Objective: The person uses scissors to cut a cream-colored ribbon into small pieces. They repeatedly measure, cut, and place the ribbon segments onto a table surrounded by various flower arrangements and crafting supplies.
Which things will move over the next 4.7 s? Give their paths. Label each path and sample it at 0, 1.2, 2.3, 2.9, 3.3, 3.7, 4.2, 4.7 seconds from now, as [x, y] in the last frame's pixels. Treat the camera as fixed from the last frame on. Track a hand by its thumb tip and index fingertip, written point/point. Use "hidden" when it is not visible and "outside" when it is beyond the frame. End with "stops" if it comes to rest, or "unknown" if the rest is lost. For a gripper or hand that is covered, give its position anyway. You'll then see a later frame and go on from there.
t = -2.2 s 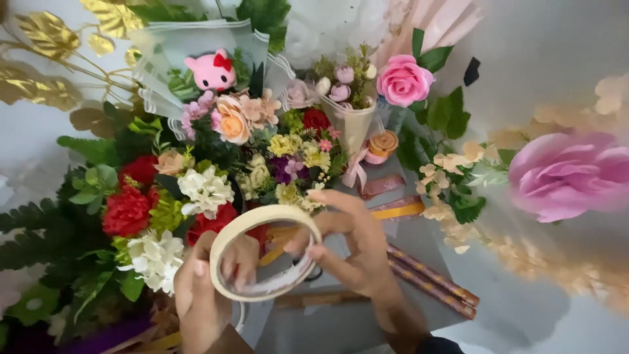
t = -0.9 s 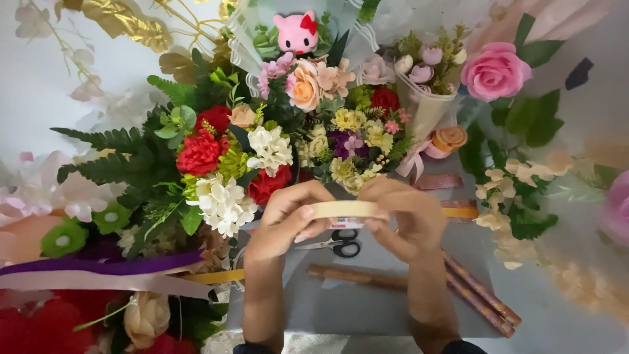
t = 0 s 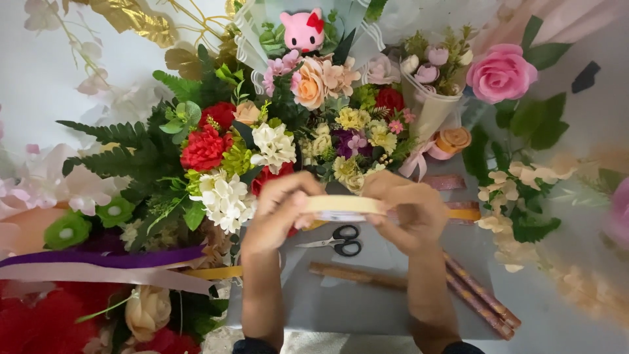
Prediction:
roll of cream-colored tape: [342, 208] [317, 216] [324, 211] [304, 193] [321, 191] [263, 182] [259, 170] [378, 211]
left hand: [304, 192]/[323, 201] [287, 173]/[296, 201] [294, 167]/[303, 194] [272, 159]/[271, 177] [276, 156]/[281, 179] [225, 156]/[219, 191] [232, 158]/[217, 161] [379, 204]/[359, 205]
right hand: [368, 215]/[375, 212] [345, 236]/[344, 231] [355, 218]/[361, 216] [368, 240]/[374, 245] [381, 224]/[398, 227] [351, 251]/[353, 253] [360, 300]/[356, 296] [474, 233]/[467, 239]

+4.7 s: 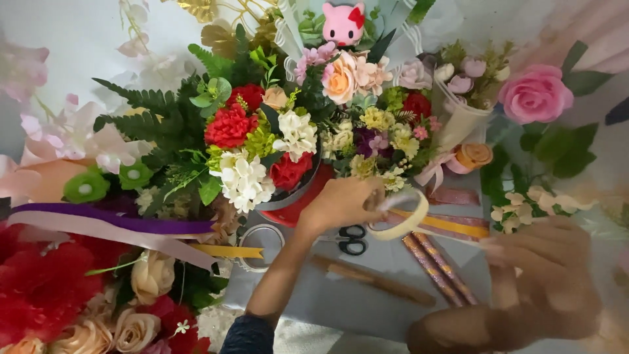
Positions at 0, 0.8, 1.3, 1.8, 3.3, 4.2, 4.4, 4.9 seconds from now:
roll of cream-colored tape: [397, 214] [415, 319] [382, 222] [384, 246] [367, 282] [373, 282] [355, 261] [333, 220]
left hand: [396, 208]/[375, 206] [436, 302]/[450, 296] [389, 196]/[406, 187] [377, 223]/[400, 209] [390, 265]/[397, 231] [386, 248]/[383, 176] [382, 231]/[365, 163] [350, 197]/[334, 144]
right hand: [499, 249]/[490, 254] [499, 267]/[488, 259] unknown

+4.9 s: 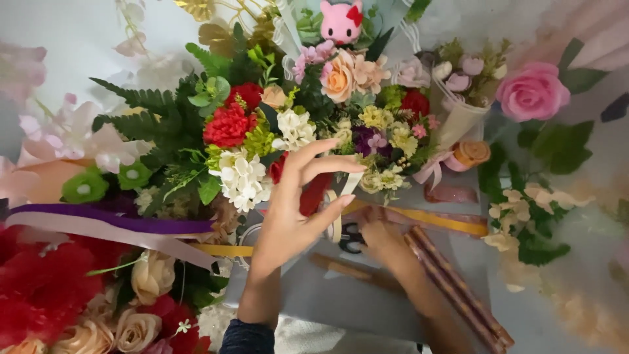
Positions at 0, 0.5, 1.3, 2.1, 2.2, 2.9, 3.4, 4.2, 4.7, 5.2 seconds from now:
roll of cream-colored tape: [333, 216] [337, 218] [324, 238] [339, 242] [342, 231] [335, 244] [331, 211] [362, 216] [341, 228] [367, 219]
black-handled scissors: [347, 238] [371, 245] [425, 237] [410, 209] [410, 211] [409, 210] [406, 220] [413, 202] [407, 200] [422, 207]
left hand: [350, 193]/[335, 141] [345, 184]/[334, 138] [342, 187]/[335, 141] [355, 198]/[367, 153] [356, 198]/[368, 154] [353, 199]/[366, 154] [347, 188]/[346, 136] [365, 192]/[368, 138] [360, 190]/[364, 136] [367, 194]/[360, 135]
right hand: [363, 242]/[362, 218] [382, 249]/[372, 243] [412, 256]/[413, 193] [429, 243]/[447, 238] [431, 243]/[451, 236] [434, 241]/[452, 236] [400, 251]/[424, 225] [378, 189]/[382, 189] [376, 187]/[382, 186] [391, 185]/[395, 191]

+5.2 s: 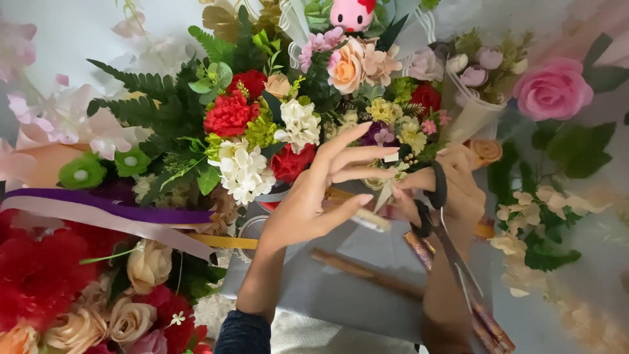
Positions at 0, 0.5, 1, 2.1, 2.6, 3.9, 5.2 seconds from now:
roll of cream-colored tape: [369, 218] [353, 230] [346, 219] [332, 209] [337, 214] [374, 226] [389, 216]
black-handled scissors: [438, 224] [438, 226] [430, 182] [408, 210] [408, 207] [477, 214] [420, 214]
left hand: [370, 193]/[365, 129] [373, 192]/[367, 124] [376, 183]/[352, 115] [360, 176]/[367, 131] [353, 173]/[350, 117] [386, 193]/[391, 132] [392, 218]/[393, 141]
right hand: [396, 184]/[401, 190] [391, 195]/[391, 197] [401, 196]/[407, 168] [435, 225]/[446, 230] [434, 223]/[441, 224] [463, 199]/[461, 176] [403, 185]/[414, 189]

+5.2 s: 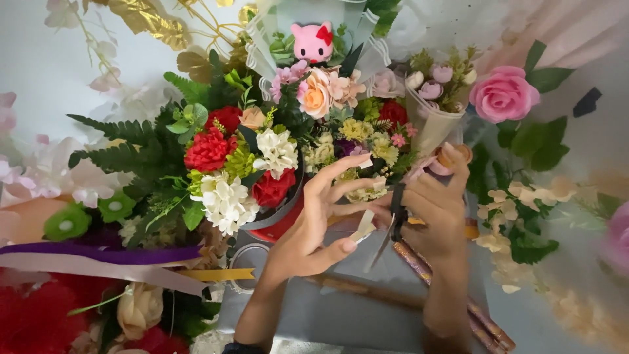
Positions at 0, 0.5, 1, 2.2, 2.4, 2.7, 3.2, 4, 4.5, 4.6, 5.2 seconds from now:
roll of cream-colored tape: [360, 234] [356, 231] [350, 240] [312, 240] [317, 228] [315, 245] [320, 239] [325, 237] [330, 243] [335, 241] [330, 237]
black-handled scissors: [392, 228] [392, 234] [389, 239] [411, 212] [393, 215] [384, 222] [385, 224] [398, 217] [402, 209] [403, 208] [517, 213]
left hand: [356, 238]/[350, 166] [355, 245]/[346, 172] [344, 267]/[341, 181] [320, 205]/[279, 157] [318, 201]/[284, 158] [326, 199]/[299, 154] [331, 202]/[316, 169] [333, 214]/[343, 174] [349, 194]/[353, 191] stops
right hand: [373, 202]/[384, 204] [369, 203]/[383, 206] [369, 206]/[380, 209] [406, 223]/[412, 202] [414, 231]/[413, 221] [410, 232]/[412, 230] [403, 244]/[410, 235] [422, 229]/[424, 224] [433, 219]/[435, 220] [434, 220]/[435, 220] [519, 197]/[488, 201]

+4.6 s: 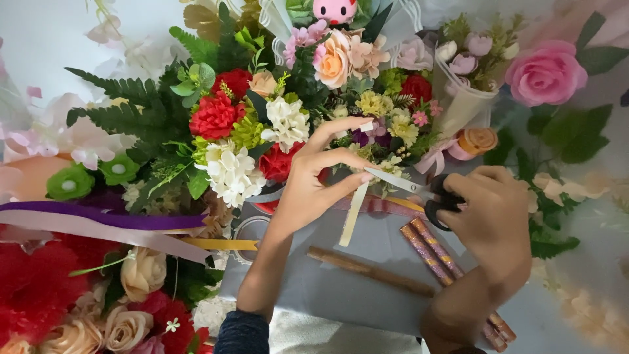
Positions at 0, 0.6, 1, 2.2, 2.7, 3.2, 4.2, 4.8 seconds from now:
roll of cream-colored tape: [350, 222] [345, 218] [350, 210] [348, 206] [345, 202] [353, 205] [348, 206] [341, 215]
black-handled scissors: [422, 192] [556, 208] [577, 230] [417, 191] [417, 194] [420, 189] [423, 187] [557, 231]
left hand: [370, 173]/[373, 172] [370, 172]/[372, 171] [364, 165]/[371, 170] [349, 162]/[369, 171] [351, 165]/[372, 172] [356, 167]/[346, 102] [366, 174]/[349, 104] [360, 173]/[338, 104]
right hand: [454, 207]/[457, 207] [563, 191]/[523, 192] [580, 235]/[547, 200] [442, 205]/[453, 214] [445, 209]/[447, 213] [446, 207]/[455, 213] [456, 200]/[455, 198] [566, 284]/[551, 192]

